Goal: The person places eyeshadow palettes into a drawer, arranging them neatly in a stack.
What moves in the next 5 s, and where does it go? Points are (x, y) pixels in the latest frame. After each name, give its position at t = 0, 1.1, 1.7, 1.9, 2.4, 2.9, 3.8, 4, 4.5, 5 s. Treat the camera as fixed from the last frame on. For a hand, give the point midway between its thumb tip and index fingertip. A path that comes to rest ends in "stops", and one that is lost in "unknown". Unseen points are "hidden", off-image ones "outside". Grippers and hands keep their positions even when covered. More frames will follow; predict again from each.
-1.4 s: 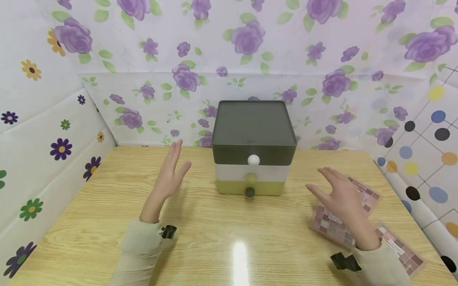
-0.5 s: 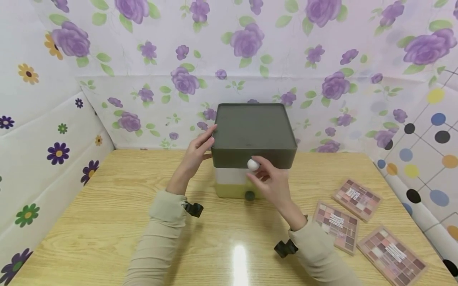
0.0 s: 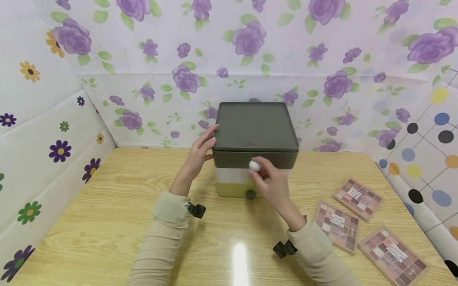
dark green drawer with white knob: (255, 159) (256, 182) (258, 197) (258, 201) (258, 212) stops
pink eyeshadow palette: (336, 226) (336, 226) (336, 226) (336, 226) (336, 226) (336, 226) (336, 226) (336, 223) (336, 226) (341, 219)
right hand: (248, 166) (249, 192) (251, 208) (250, 213) (252, 224) (286, 230) (327, 221) (331, 226) (333, 228) (339, 220)

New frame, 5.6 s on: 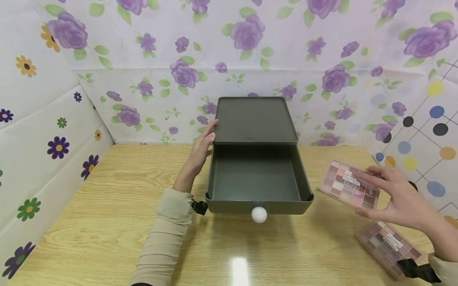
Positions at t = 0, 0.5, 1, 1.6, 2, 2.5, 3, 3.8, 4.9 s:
pink eyeshadow palette: (349, 186) (351, 168) (323, 163) (281, 164) (261, 167) (244, 176) (238, 181) stops
right hand: (349, 192) (351, 178) (326, 170) (285, 170) (266, 173) (247, 181) (243, 186) (267, 173) (325, 172)

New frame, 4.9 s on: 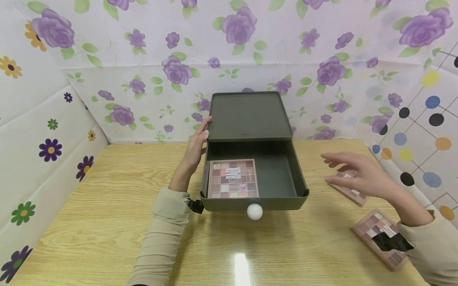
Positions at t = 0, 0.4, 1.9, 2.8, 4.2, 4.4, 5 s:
pink eyeshadow palette with BACK lettering: (351, 186) (351, 186) (352, 186) (354, 180) (362, 161) (361, 160) (351, 157)
right hand: (320, 168) (331, 169) (353, 188) (359, 182) (376, 163) (376, 161) (364, 161)

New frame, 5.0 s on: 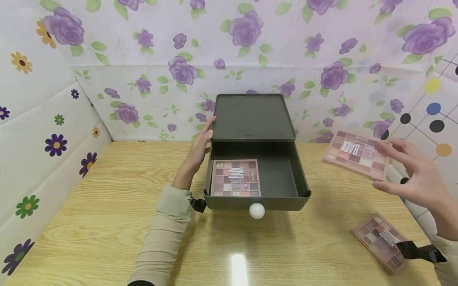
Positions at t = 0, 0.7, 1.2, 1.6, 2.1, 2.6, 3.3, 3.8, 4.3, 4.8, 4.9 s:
pink eyeshadow palette with BACK lettering: (357, 156) (330, 156) (300, 157) (277, 162) (252, 167) (235, 172) (234, 179) stops
right hand: (366, 164) (342, 165) (312, 166) (288, 169) (263, 169) (247, 171) (250, 182) (249, 173) (251, 172) (285, 164) (292, 164)

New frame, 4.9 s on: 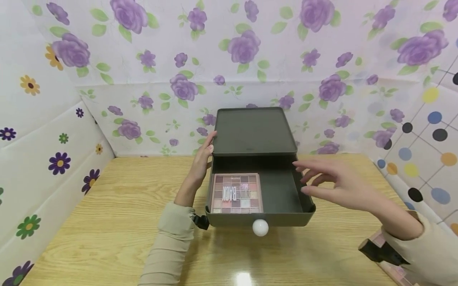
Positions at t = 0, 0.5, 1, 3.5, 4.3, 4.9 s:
pink eyeshadow palette: (392, 261) (392, 261) (392, 261) (398, 251) (401, 227) (399, 212)
right hand: (293, 176) (327, 184) (353, 196) (404, 249) (406, 229) (401, 215)

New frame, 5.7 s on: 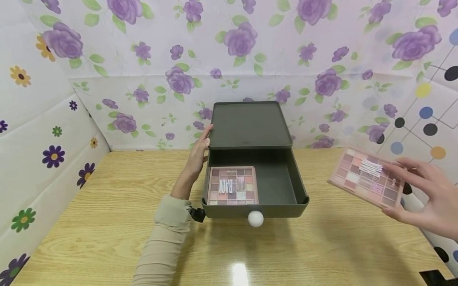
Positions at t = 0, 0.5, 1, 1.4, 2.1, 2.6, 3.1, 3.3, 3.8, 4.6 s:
pink eyeshadow palette: (367, 180) (342, 168) (312, 161) (288, 157) (250, 167) (234, 177) (233, 182) stops
right hand: (373, 187) (350, 179) (322, 171) (299, 166) (260, 173) (244, 178) (243, 181) (243, 181) (254, 182) (256, 215)

